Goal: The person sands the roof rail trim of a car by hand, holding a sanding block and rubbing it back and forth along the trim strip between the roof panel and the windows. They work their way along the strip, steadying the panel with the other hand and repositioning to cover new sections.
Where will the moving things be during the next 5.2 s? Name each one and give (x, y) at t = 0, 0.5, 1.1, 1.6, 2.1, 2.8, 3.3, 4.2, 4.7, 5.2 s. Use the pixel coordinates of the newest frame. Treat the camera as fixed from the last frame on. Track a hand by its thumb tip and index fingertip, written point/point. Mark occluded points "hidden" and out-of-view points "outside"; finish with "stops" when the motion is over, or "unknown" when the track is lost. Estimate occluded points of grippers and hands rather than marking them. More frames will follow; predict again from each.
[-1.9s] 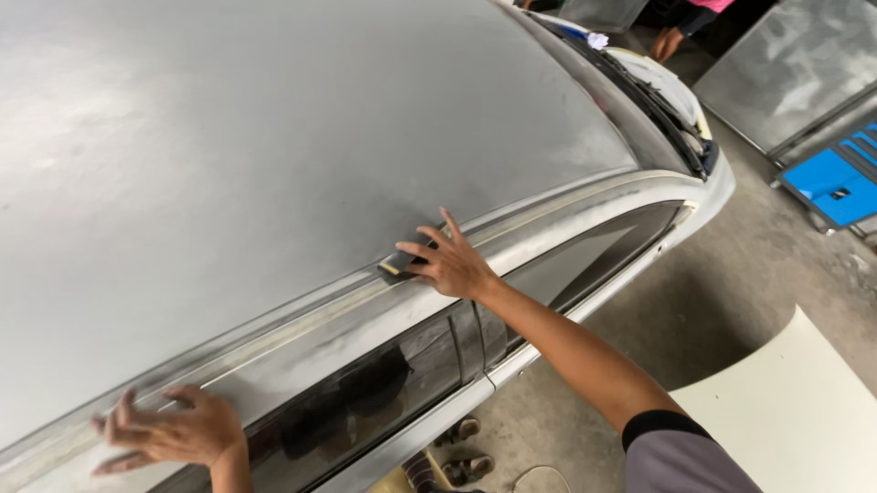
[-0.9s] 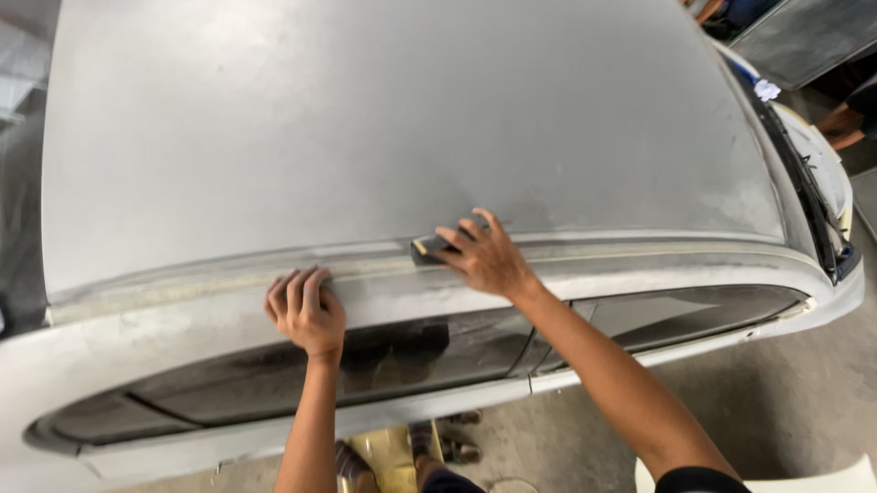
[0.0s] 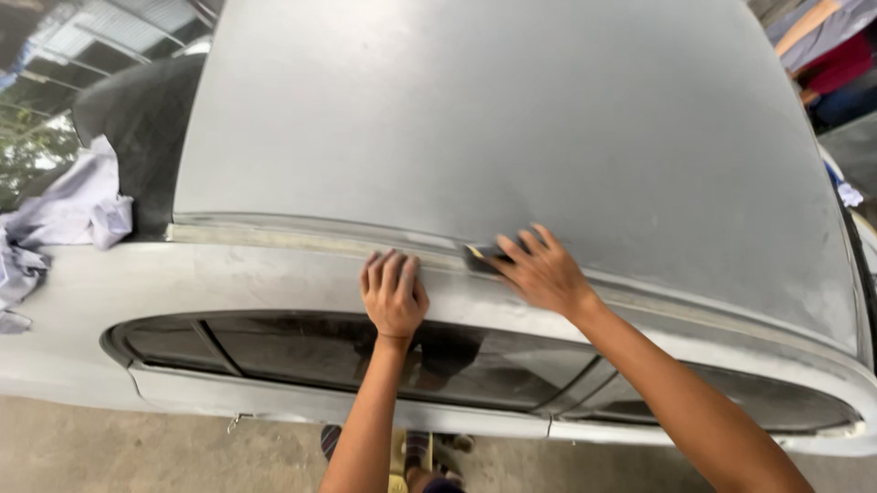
black and yellow sanding block: (503, 259) (483, 253) (375, 242) (385, 248) (395, 244) (295, 231) (286, 234) (238, 229) (221, 230) (242, 228)
left hand: (406, 270)/(413, 256) (397, 265)/(403, 257) (301, 261)/(302, 257) (289, 269)/(279, 255) (293, 256)/(289, 241) (232, 260)/(233, 247) (237, 265)/(238, 256) (224, 272)/(221, 264) (217, 266)/(212, 260) (213, 266)/(210, 260)
right hand: (482, 272)/(467, 248) (456, 269)/(436, 242) (376, 265)/(357, 240) (365, 262)/(345, 241) (367, 263)/(351, 239) (289, 251)/(274, 230) (262, 244)/(245, 228) (231, 240)/(215, 227) (226, 241)/(210, 226) (223, 239)/(208, 226)

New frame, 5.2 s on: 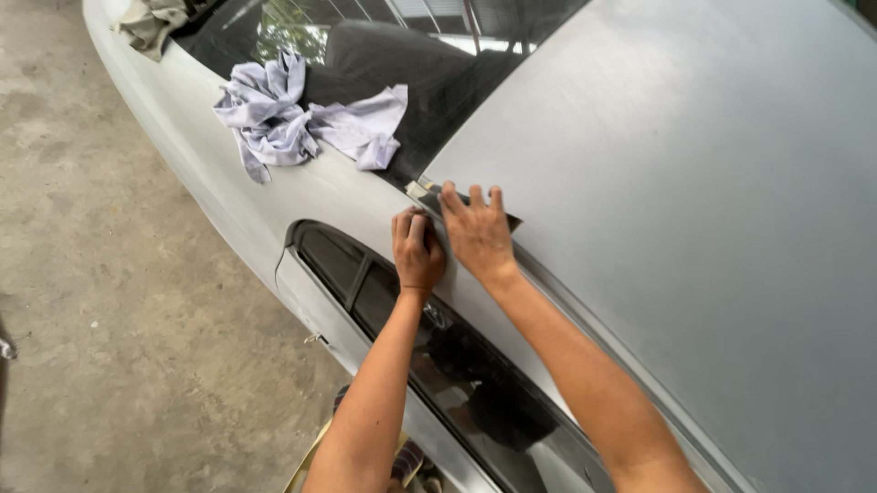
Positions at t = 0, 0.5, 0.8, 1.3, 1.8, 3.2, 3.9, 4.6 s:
black and yellow sanding block: (467, 211) (474, 219) (481, 221) (509, 244) (500, 235) (532, 266) (490, 230) (568, 298)
left hand: (427, 226)/(430, 221) (428, 229)/(430, 224) (426, 231)/(431, 227) (426, 231)/(431, 227) (425, 230)/(430, 226) (421, 231)/(428, 226) (418, 231)/(432, 215) (449, 222)/(431, 198)
right hand: (448, 210)/(445, 193) (467, 228)/(462, 204) (473, 235)/(469, 210) (477, 240)/(475, 214) (482, 239)/(480, 220) (506, 265)/(505, 242) (491, 245)/(489, 220) (537, 292)/(535, 264)

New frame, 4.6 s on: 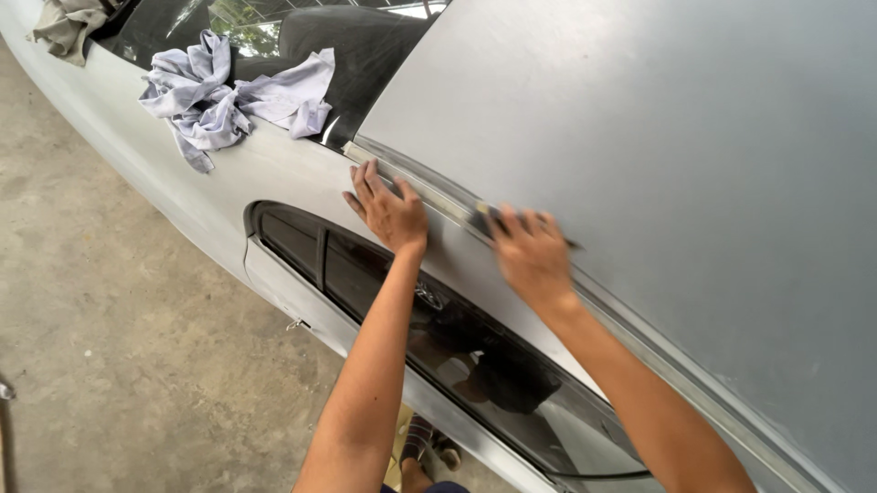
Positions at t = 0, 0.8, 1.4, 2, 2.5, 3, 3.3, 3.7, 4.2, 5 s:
black and yellow sanding block: (518, 233) (483, 219) (504, 236) (493, 228) (434, 188) (437, 193) (460, 203) (471, 213) (477, 218) (529, 255)
left hand: (398, 182)/(377, 162) (388, 187)/(382, 170) (392, 188)/(385, 171) (386, 202)/(376, 170) (385, 203)/(370, 168) (385, 203)/(368, 170) (382, 205)/(367, 170) (378, 202)/(369, 167) (370, 187)/(360, 153) (385, 180)/(352, 161)
right hand: (487, 232)/(481, 205) (467, 242)/(468, 218) (503, 259)/(504, 234) (485, 234)/(476, 212) (448, 207)/(441, 189) (455, 211)/(451, 195) (467, 214)/(461, 197) (485, 238)/(483, 224) (490, 240)/(491, 226) (539, 280)/(541, 269)

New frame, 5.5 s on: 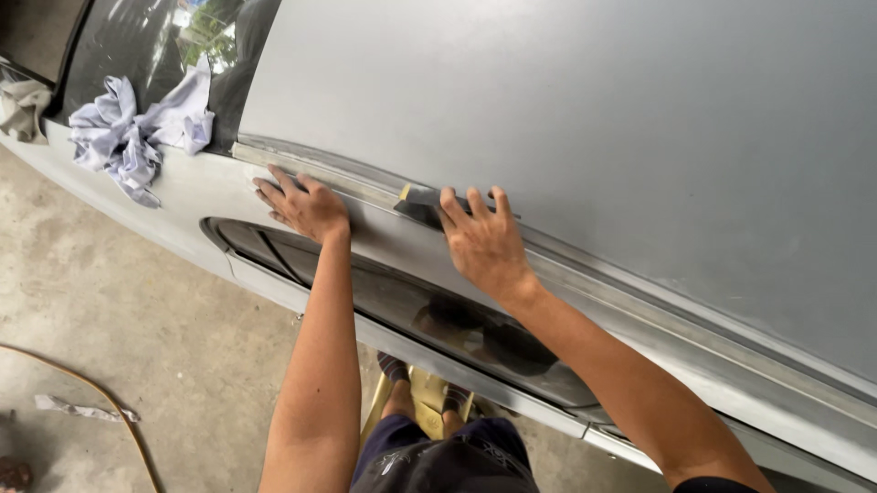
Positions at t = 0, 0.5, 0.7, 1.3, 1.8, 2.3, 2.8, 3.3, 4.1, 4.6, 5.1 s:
black and yellow sanding block: (447, 210) (506, 231) (572, 256) (507, 222) (584, 263) (677, 296) (699, 302) (633, 272) (706, 295) (689, 291) (700, 302)
left hand: (298, 174)/(267, 166) (297, 171)/(267, 161) (295, 168)/(266, 160) (288, 168)/(261, 158) (287, 169)/(263, 158) (294, 169)/(266, 158) (308, 170)/(283, 156) (318, 167)/(291, 150) (309, 156)/(285, 140) (539, 261)/(577, 246) (531, 258)/(570, 247)
right hand: (472, 237)/(466, 220) (514, 254)/(515, 236) (553, 267)/(551, 242) (523, 244)/(529, 234) (583, 288)/(579, 269) (637, 303)/(634, 287) (662, 305)/(659, 290) (626, 289)/(617, 273) (695, 302)/(667, 283) (719, 314)/(688, 298) (735, 332)/(712, 326)

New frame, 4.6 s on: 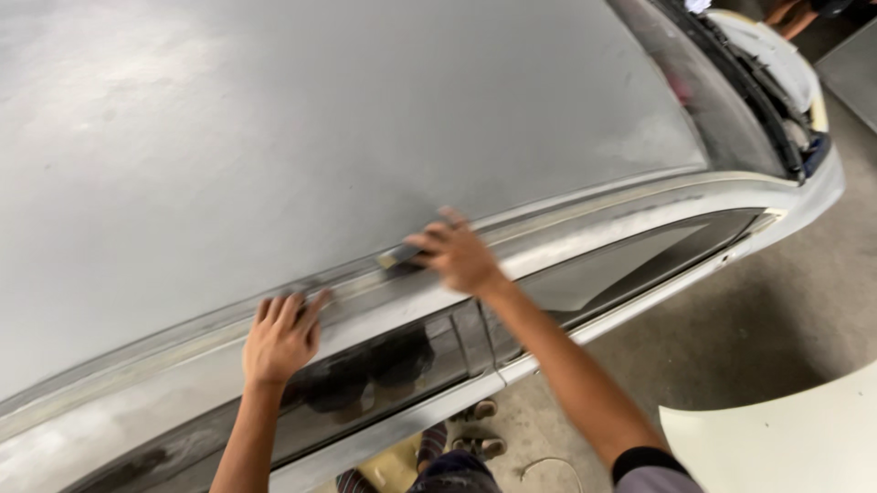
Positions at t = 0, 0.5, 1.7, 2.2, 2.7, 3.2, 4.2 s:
black and yellow sanding block: (417, 255) (429, 256) (542, 217) (525, 216) (496, 203) (490, 206) (468, 230)
left hand: (306, 322)/(316, 291) (290, 327)/(307, 297) (269, 326)/(291, 300) (332, 330)/(344, 296) (476, 251)/(506, 211) (476, 247)/(493, 214) (475, 245)/(461, 232)
right hand: (442, 254)/(421, 260) (461, 255)/(448, 263) (539, 229)/(527, 229) (530, 230)/(519, 226) (510, 246)/(507, 222) (596, 186)/(589, 173) (601, 203)/(600, 183)

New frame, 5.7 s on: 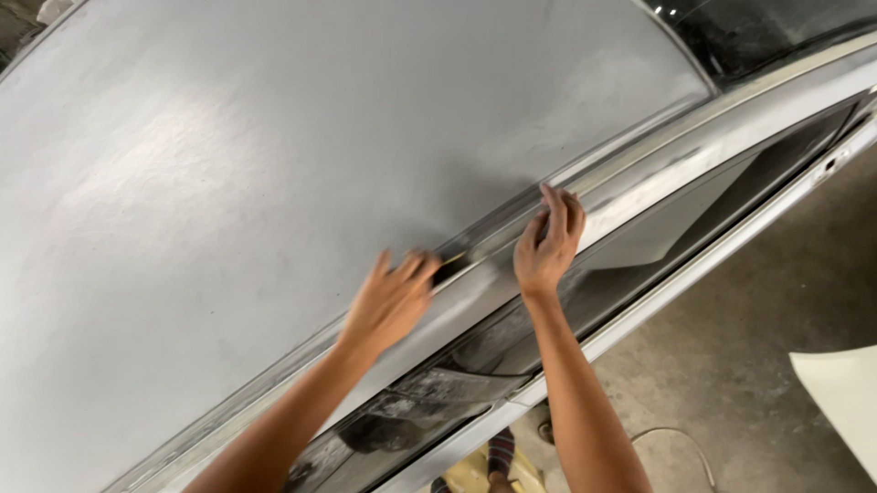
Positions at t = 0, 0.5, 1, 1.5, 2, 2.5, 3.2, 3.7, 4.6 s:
black and yellow sanding block: (430, 275) (439, 267) (490, 238) (494, 239) (459, 247) (495, 232) (558, 196) (577, 193) (621, 155)
left hand: (416, 297)/(414, 282) (453, 276)/(429, 271) (488, 252)/(477, 243) (488, 261)/(468, 254) (477, 257)/(459, 252) (506, 247)/(479, 243) (560, 214)/(544, 203) (578, 199)/(564, 181) (639, 164)/(606, 161)
right hand: (548, 213)/(544, 186) (557, 220)/(563, 186) (567, 223)/(579, 191) (566, 216)/(589, 172) (602, 176)/(647, 154) (624, 161)/(675, 150) (629, 171)/(672, 155) (632, 171)/(673, 154) (631, 164)/(677, 154)

